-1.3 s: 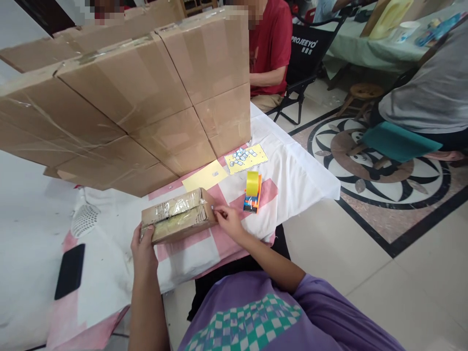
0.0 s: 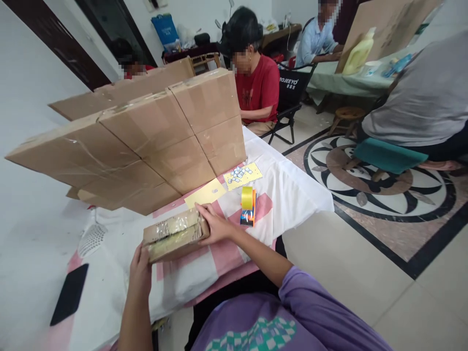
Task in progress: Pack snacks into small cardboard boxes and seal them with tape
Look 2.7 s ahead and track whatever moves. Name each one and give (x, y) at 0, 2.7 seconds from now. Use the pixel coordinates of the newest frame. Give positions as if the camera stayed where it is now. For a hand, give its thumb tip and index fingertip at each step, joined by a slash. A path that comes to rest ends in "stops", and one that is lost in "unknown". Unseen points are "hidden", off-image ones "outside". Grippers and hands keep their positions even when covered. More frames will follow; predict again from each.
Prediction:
small taped cardboard box: (175, 235) (259, 142)
left hand: (144, 247)/(150, 241) (23, 337)/(10, 340)
right hand: (199, 248)/(196, 203) (232, 216)/(236, 205)

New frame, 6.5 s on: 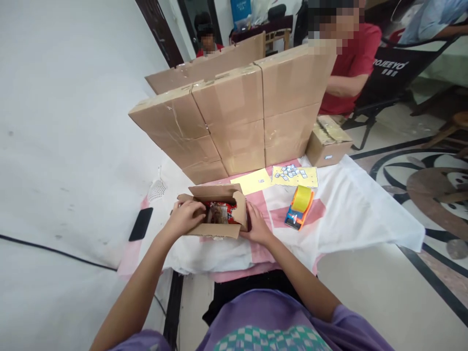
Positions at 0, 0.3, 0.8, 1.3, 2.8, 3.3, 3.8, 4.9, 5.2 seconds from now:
orange and blue tape dispenser with yellow tape: (299, 208) (299, 208) (299, 208) (299, 207) (306, 225) (321, 224) (338, 223) (288, 211) (288, 211)
left hand: (203, 214)/(203, 212) (177, 218)/(164, 199) (198, 215)/(195, 203) (220, 228)/(218, 206) (282, 254)/(274, 264) (288, 271)/(280, 276) (252, 249)/(251, 253) (221, 233)/(224, 232) (221, 221)/(214, 203)
right hand: (236, 233)/(246, 200) (239, 223)/(236, 206) (234, 206)/(229, 201) (302, 197)/(305, 195) (331, 207)/(314, 211) unknown

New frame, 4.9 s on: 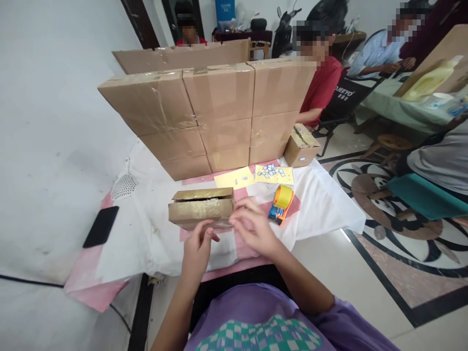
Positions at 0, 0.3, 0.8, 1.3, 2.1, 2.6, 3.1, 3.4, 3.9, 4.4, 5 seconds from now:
orange and blue tape dispenser with yellow tape: (281, 204) (281, 204) (281, 204) (283, 197) (268, 190) (281, 196) (288, 193) (280, 185) (282, 200) (284, 220) (280, 225)
left hand: (210, 227)/(212, 226) (208, 217)/(200, 198) (208, 218)/(211, 205) (208, 218)/(213, 208) (201, 231)/(209, 220) (200, 230)/(207, 219) (202, 230)/(208, 217) (203, 228)/(208, 215) (205, 225)/(210, 213) (275, 218)/(267, 200) (269, 227)/(265, 210)
right hand: (233, 220)/(232, 224) (233, 200)/(234, 208) (211, 199)/(213, 199) (270, 193)/(281, 187) (241, 215)/(243, 199) (270, 206)/(277, 200) (278, 184)/(282, 180) (269, 185)/(278, 178) (277, 187)/(279, 181) (285, 205)/(281, 192) (281, 217)/(280, 203)

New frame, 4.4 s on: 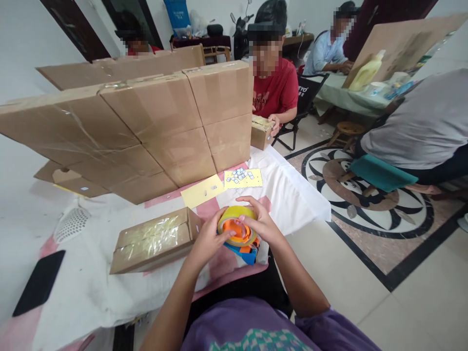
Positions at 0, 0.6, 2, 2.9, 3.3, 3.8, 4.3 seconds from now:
small taped cardboard box: (156, 241) (156, 241) (238, 195) (281, 162) (263, 136) (262, 142) (262, 142)
small taped cardboard box: (69, 180) (69, 180) (69, 180) (69, 180) (69, 180) (69, 180) (54, 173)
orange and blue tape dispenser with yellow tape: (240, 233) (242, 236) hidden (244, 211) stops
small white and blue label sticker: (214, 187) (214, 187) hidden hidden hidden (204, 194) (163, 225)
left hand: (236, 230)/(229, 210) (234, 239)/(232, 220) (147, 227)/(156, 221) (219, 196)/(216, 189) (210, 199)/(214, 188) (196, 196)/(197, 194) (86, 185)/(84, 181)
right hand: (238, 216)/(238, 201) (242, 227)/(242, 211) (261, 230)/(284, 192) (278, 176)/(303, 166) (255, 154)/(277, 141) (217, 248)/(212, 247) (211, 253)/(207, 257)

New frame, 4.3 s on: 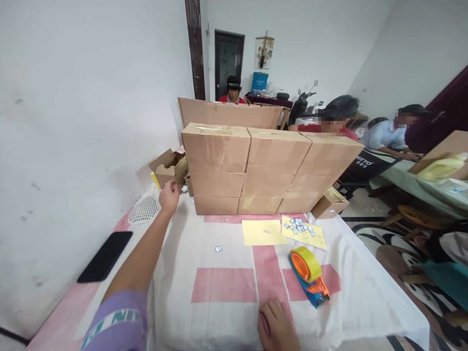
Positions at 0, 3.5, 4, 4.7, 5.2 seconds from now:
small taped cardboard box: (170, 171) hidden hidden (222, 280) (221, 280)
yellow snack box: hidden (168, 171) (162, 165) (255, 280) (231, 286)
left hand: (179, 185)/(177, 182) (166, 179)/(160, 173) (154, 177)/(151, 175) (193, 286)/(221, 261) (203, 288)/(214, 272)

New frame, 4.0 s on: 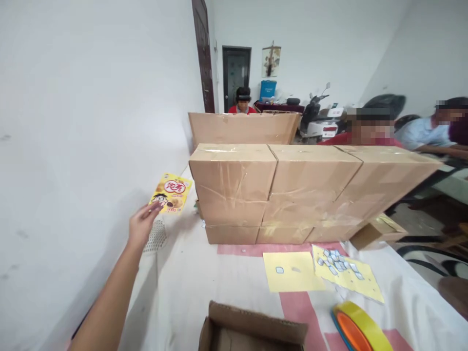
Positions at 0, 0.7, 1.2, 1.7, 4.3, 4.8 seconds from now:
yellow snack box: (170, 193) outside outside outside outside outside
left hand: (162, 205)/(160, 201) outside outside/(234, 349) outside unknown

